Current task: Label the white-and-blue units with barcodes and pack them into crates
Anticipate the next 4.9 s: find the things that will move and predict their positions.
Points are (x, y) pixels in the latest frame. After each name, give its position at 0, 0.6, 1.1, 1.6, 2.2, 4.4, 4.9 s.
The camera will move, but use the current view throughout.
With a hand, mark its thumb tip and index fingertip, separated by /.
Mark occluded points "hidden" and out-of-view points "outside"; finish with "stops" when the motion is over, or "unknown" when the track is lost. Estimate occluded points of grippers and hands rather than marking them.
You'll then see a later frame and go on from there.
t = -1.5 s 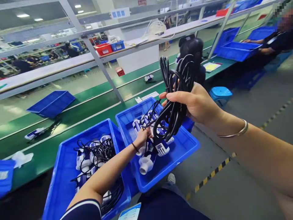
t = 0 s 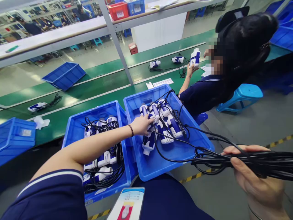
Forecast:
bundle of black power cable: (243, 163) (248, 161) (266, 143) (220, 137) (229, 141) (161, 117) (162, 120)
white-and-blue unit: (150, 138) (155, 131) (163, 138) (167, 144) (166, 151) (159, 150) (159, 150)
left hand: (148, 134)/(154, 120) (153, 135)/(161, 121) (157, 149)/(168, 143) (174, 150)/(172, 131) (166, 162)/(174, 139) unknown
right hand: (228, 156)/(245, 148) (243, 153)/(251, 149) (284, 128)/outside (217, 128)/(218, 122) (225, 135)/(229, 126) (141, 117)/(142, 101) (187, 105)/(186, 103)

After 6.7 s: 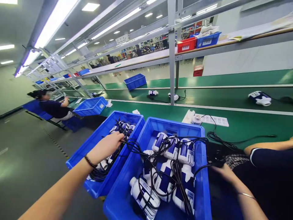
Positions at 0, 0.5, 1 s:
bundle of black power cable: (172, 168) (159, 165) (144, 161)
left hand: (119, 142)/(122, 145) (174, 160)/(176, 153) (121, 177)/(129, 166)

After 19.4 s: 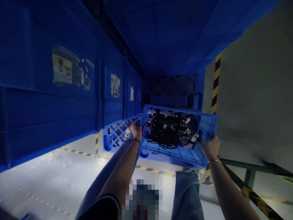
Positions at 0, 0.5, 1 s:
left hand: (143, 126)/(140, 122) (150, 141)/(151, 136) (157, 145)/(158, 141)
right hand: (201, 139)/(211, 135) (173, 157)/(176, 148) (170, 174)/(169, 164)

